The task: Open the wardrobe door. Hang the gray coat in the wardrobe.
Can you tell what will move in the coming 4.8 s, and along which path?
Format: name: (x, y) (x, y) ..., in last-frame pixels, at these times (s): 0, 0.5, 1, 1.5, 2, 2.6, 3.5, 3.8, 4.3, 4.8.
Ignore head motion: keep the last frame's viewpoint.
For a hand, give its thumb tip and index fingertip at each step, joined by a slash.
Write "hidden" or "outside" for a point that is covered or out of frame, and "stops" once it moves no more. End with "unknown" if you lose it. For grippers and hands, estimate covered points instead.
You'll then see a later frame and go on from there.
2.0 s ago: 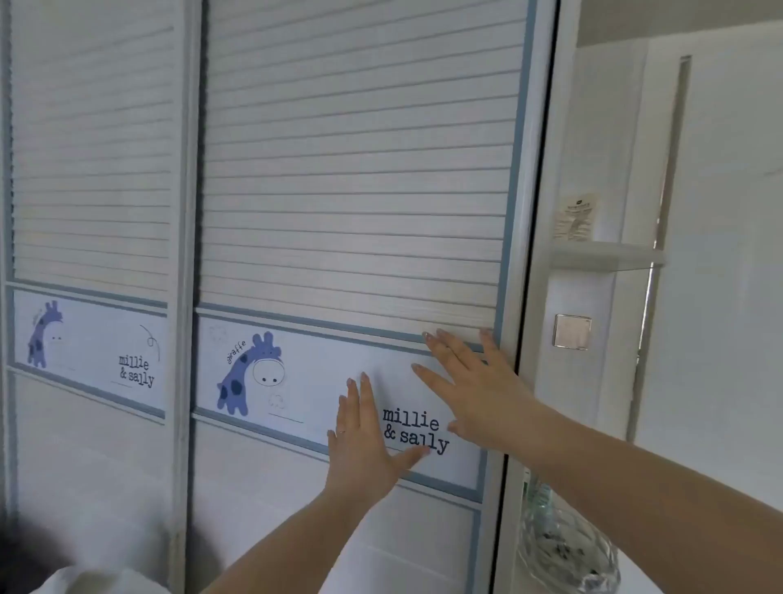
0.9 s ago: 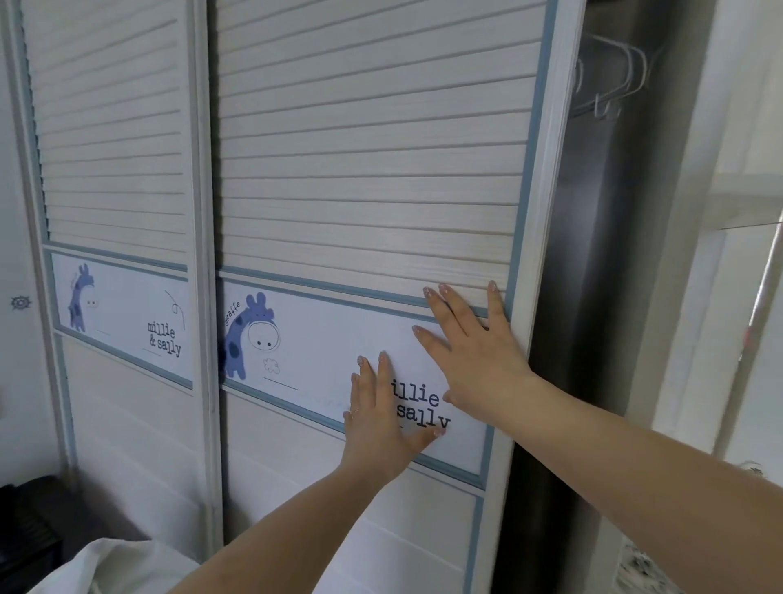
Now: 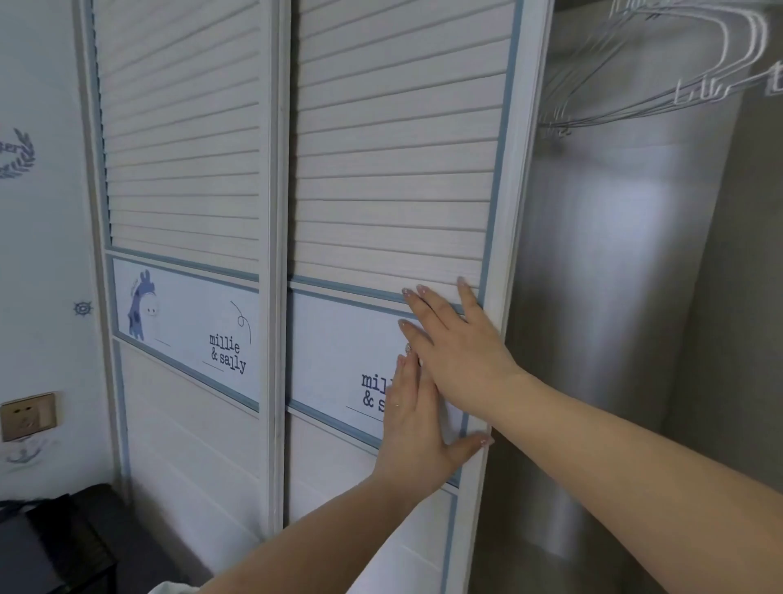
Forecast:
white louvered sliding wardrobe door: (391, 263) (369, 263) (346, 250) (316, 258) (305, 268) (295, 272) (295, 314) (295, 314) (295, 314) hidden
left hand: (494, 426)/(438, 345) (437, 407)/(385, 339) (374, 383)/(312, 319) (318, 369)/(241, 329) (300, 364)/(249, 335) (282, 356)/(244, 332) (272, 402)/(251, 386) (210, 525)/(186, 505) unknown
right hand: (421, 351)/(396, 306) (406, 346)/(387, 309) (343, 323)/(364, 292) (303, 311)/(324, 315) (267, 325)/(302, 307) (256, 320)/(290, 310) (275, 388)/(286, 360) (221, 518)/(217, 476) outside unknown

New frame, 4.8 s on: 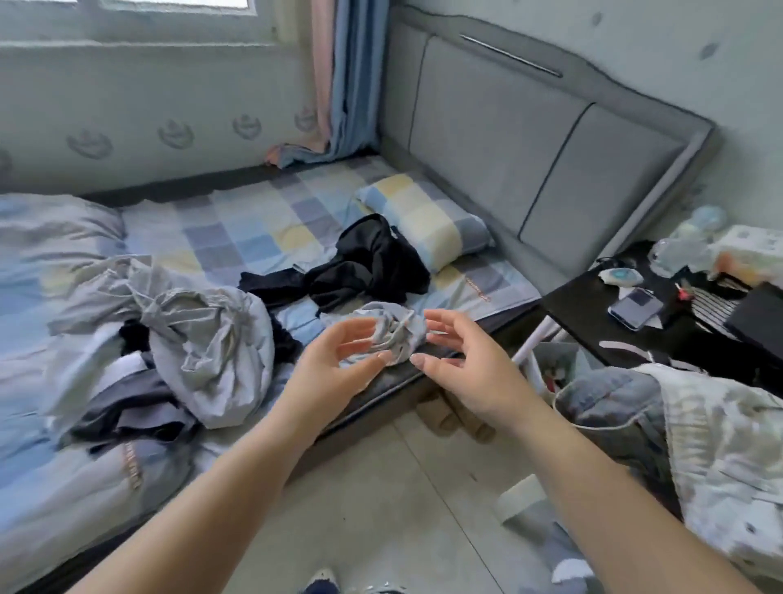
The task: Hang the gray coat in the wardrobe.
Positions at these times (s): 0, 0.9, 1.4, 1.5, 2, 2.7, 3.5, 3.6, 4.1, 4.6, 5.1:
light gray zippered coat: (190, 337) (190, 337) (190, 337) (190, 337) (195, 333) (176, 291) (131, 145) (129, 137) (183, 142) (435, 286) hidden
left hand: (390, 353)/(381, 324) (146, 316)/(133, 306) (151, 297)/(144, 297) (154, 299)/(147, 298) (169, 317)/(168, 308) (152, 256)/(154, 243) (113, 39)/(113, 1) (110, 24)/outside outside (548, 97)/(587, 10) unknown
right hand: (408, 355)/(419, 317) (173, 290)/(167, 264) (199, 275)/(201, 263) (204, 281)/(207, 270) (216, 326)/(218, 312) (183, 255)/(189, 238) (153, 99)/(129, 75) (152, 70)/(127, 51) (232, 36)/(208, 0) (576, 142)/(593, 71) unknown

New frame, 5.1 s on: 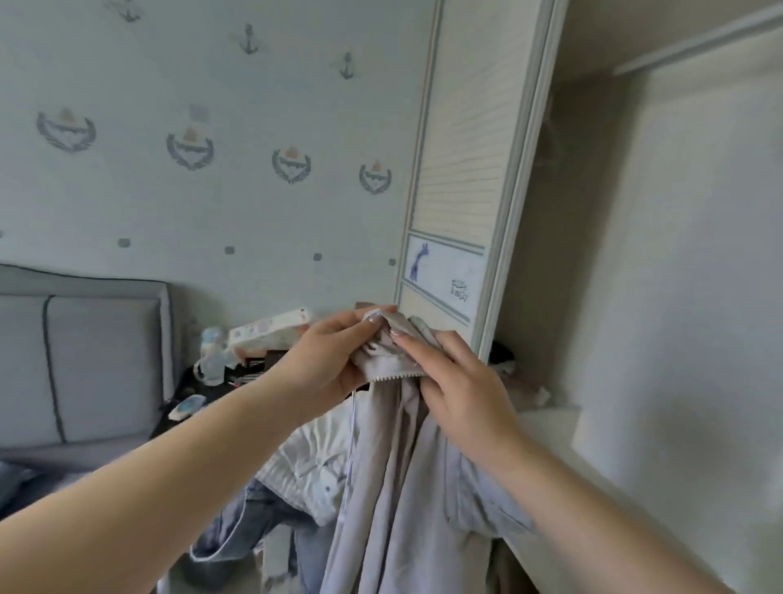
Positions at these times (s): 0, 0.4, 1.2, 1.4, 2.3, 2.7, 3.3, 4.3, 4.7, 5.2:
light gray zippered coat: (410, 478) (548, 428) (635, 308) (659, 289) (703, 235) (683, 235) (621, 275) (560, 314) (572, 319) (571, 328)
white wire hanger: hidden outside outside outside outside outside (739, 151) (637, 269) (638, 287) (680, 293)
left hand: (383, 320)/(405, 315) (520, 304)/(535, 290) (653, 214)/(664, 203) (681, 198)/(689, 186) (727, 154)/(734, 143) (709, 163)/(715, 151) (633, 206)/(639, 194) (596, 246)/(601, 251) (615, 237)/(615, 249) (626, 234)/(629, 248)
right hand: (425, 380)/(398, 334) (548, 352)/(543, 303) (653, 259)/(662, 221) (678, 237)/(689, 204) outside outside (760, 150)/(741, 162) (678, 241)/(671, 249) (674, 264)/(676, 254) (581, 326)/(585, 312)

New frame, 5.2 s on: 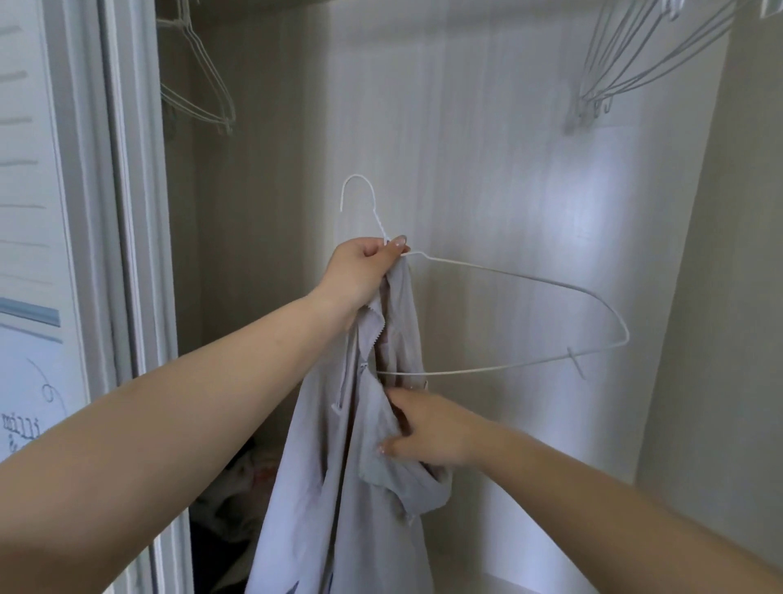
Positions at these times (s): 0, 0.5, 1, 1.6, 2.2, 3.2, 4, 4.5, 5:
light gray zippered coat: (355, 459) (357, 470) (403, 481) (416, 481) (433, 489) (422, 469) (403, 354) (369, 208) (320, 144)
white wire hanger: (453, 312) (370, 329) (424, 330) (404, 321) (436, 325) (422, 295) (409, 186) (364, 10) outside
left hand: (399, 237)/(404, 262) (347, 271)/(339, 297) (417, 304)/(397, 326) (364, 317)/(329, 347) (398, 317)/(356, 341) (391, 289)/(348, 316) (396, 216)/(370, 193) (375, 75)/(378, 71) outside/(325, 0)
right hand: (372, 445)/(362, 399) (451, 451)/(460, 438) (465, 380)/(479, 394) (511, 387)/(532, 393) (490, 403)/(478, 356) (477, 324)/(476, 357) (456, 225)/(443, 239) (370, 65)/(360, 69) outside

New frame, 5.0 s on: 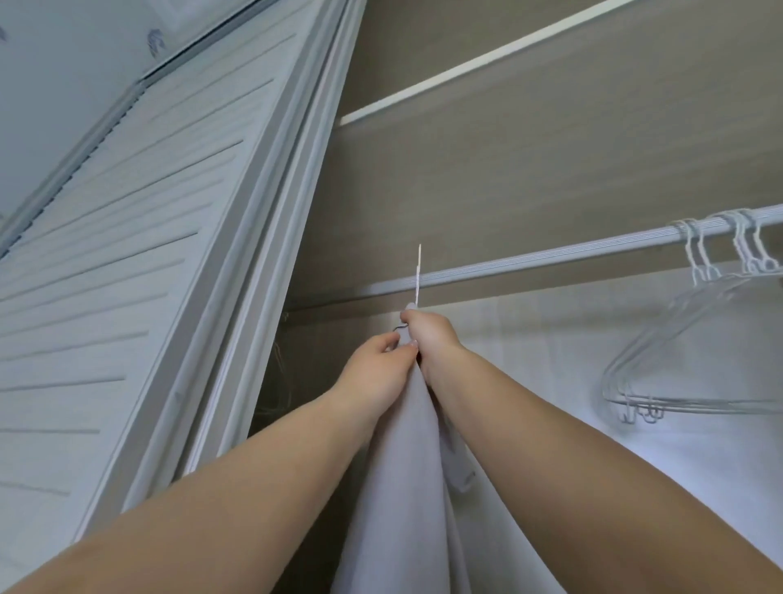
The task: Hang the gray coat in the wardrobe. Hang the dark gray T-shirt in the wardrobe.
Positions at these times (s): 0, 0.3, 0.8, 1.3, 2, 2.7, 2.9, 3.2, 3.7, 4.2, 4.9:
light gray zippered coat: (404, 490) (391, 480) (370, 512) outside outside hidden hidden hidden hidden hidden hidden
white wire hanger: (417, 296) (393, 314) (369, 330) (385, 326) hidden hidden hidden hidden hidden hidden hidden
left hand: (415, 344)/(417, 343) (388, 366)/(409, 364) (366, 370)/(378, 372) (392, 406)/(364, 354) unknown
right hand: (402, 322)/(396, 331) (383, 333)/(378, 342) (365, 340)/(360, 361) (410, 396)/(411, 367) unknown

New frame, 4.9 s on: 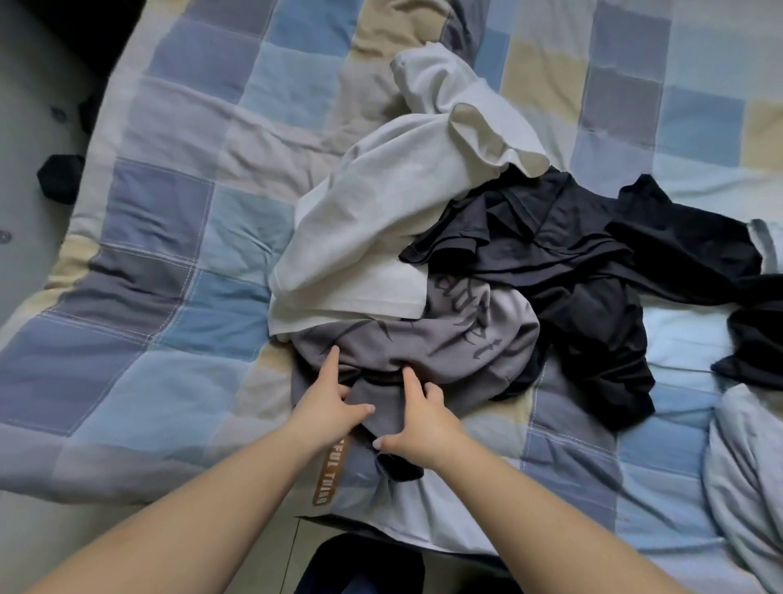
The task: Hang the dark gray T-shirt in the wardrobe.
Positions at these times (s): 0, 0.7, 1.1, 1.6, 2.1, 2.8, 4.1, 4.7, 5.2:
dark gray T-shirt: (416, 355) (426, 366) (777, 228) hidden hidden hidden hidden hidden hidden
left hand: (372, 402)/(330, 340) (577, 392)/(584, 274) unknown
right hand: (371, 439)/(404, 362) (542, 310)/(534, 324) unknown

